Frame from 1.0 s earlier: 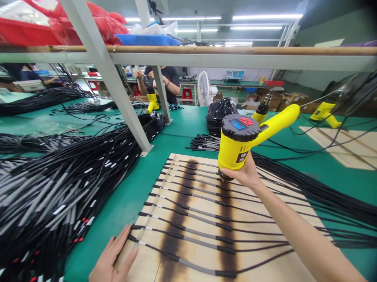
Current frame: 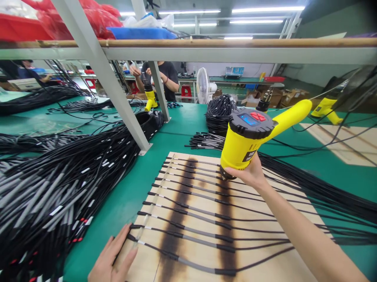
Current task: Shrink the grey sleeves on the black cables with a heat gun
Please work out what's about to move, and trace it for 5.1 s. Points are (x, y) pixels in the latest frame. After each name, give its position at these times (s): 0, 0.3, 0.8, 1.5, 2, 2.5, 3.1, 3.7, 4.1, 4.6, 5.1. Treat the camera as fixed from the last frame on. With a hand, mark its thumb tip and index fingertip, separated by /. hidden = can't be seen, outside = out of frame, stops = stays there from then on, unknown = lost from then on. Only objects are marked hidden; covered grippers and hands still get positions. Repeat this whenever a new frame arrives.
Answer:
yellow and black heat gun: (247, 139) (247, 140) (243, 134) (239, 145) (239, 145) (248, 147) (248, 143) (248, 140) (248, 141) (252, 148) (247, 145)
right hand: (224, 166)/(239, 142) (225, 166)/(239, 144) (225, 166)/(239, 143) (220, 178)/(231, 155) (220, 179)/(233, 154) (224, 176)/(238, 152) (226, 175)/(241, 151) (226, 174)/(240, 151) (226, 174)/(240, 151) (227, 176)/(239, 154) (223, 179)/(238, 152)

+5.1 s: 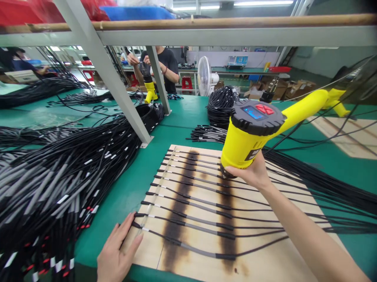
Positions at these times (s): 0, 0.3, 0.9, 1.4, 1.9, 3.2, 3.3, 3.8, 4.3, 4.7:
yellow and black heat gun: (250, 136) (250, 148) (253, 141) (256, 144) (258, 145) (258, 137) (261, 147) (259, 142) (253, 130) (256, 133)
right hand: (225, 170)/(241, 144) (225, 181)/(235, 160) (229, 175)/(238, 155) (229, 175)/(239, 155) (230, 176)/(240, 155) (232, 172)/(246, 149) (231, 175)/(244, 152) (230, 172)/(243, 150) (230, 165)/(246, 141) (231, 169)/(248, 143)

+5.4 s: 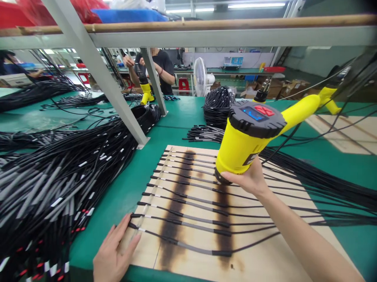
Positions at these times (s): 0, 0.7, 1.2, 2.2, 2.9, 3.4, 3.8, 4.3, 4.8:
yellow and black heat gun: (247, 140) (251, 152) (250, 144) (253, 146) (251, 144) (248, 134) (246, 132) (242, 126) (242, 116)
right hand: (221, 176)/(230, 155) (223, 182)/(232, 159) (224, 183)/(233, 161) (225, 182)/(237, 157) (223, 174)/(236, 148) (224, 171)/(235, 150) (222, 167)/(236, 144) (222, 162)/(236, 139) (220, 149)/(235, 127)

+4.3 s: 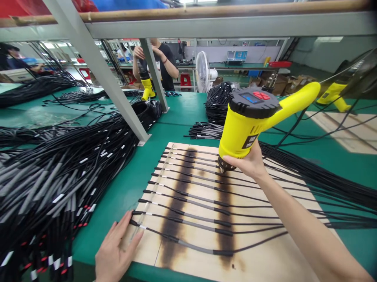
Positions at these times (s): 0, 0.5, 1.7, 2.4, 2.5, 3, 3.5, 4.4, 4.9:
yellow and black heat gun: (247, 124) (247, 113) (258, 144) (250, 169) (258, 173) (265, 163) (267, 165) (256, 173) (274, 178)
right hand: (225, 162)/(241, 137) (223, 147)/(239, 124) (228, 183)/(240, 155) (223, 214)/(230, 186) (225, 211)/(232, 183) (230, 206)/(240, 178) (232, 204)/(240, 175) (225, 223)/(232, 193) (234, 215)/(243, 189)

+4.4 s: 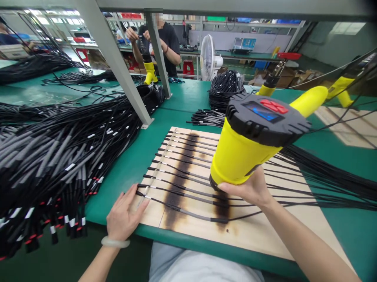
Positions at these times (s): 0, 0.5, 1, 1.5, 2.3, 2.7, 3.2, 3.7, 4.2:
yellow and black heat gun: (253, 144) (269, 149) (270, 139) (270, 137) (274, 143) (274, 146) (275, 146) (273, 135) (276, 148)
right hand: (222, 185)/(230, 162) (231, 181)/(240, 160) (230, 178)/(239, 158) (231, 178)/(240, 158) (231, 179)/(240, 159) (231, 181)/(239, 162) (231, 182)/(240, 164) (232, 181)/(242, 160) (234, 180)/(242, 161)

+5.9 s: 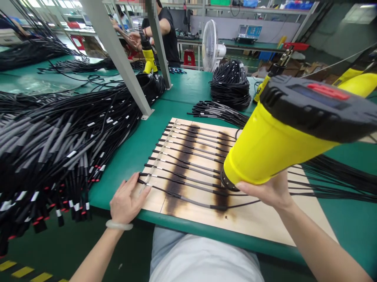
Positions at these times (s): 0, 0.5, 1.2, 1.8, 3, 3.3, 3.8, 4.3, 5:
yellow and black heat gun: (287, 139) (288, 140) (276, 150) (289, 148) (290, 136) (289, 139) (289, 146) (293, 149) (297, 154)
right hand: (234, 181)/(244, 164) (233, 183)/(244, 164) (227, 197)/(234, 176) (236, 191)/(246, 172) (237, 188)/(249, 170) (237, 189)/(247, 171) (238, 191)/(248, 172) (238, 194)/(246, 172) (238, 191)/(248, 169)

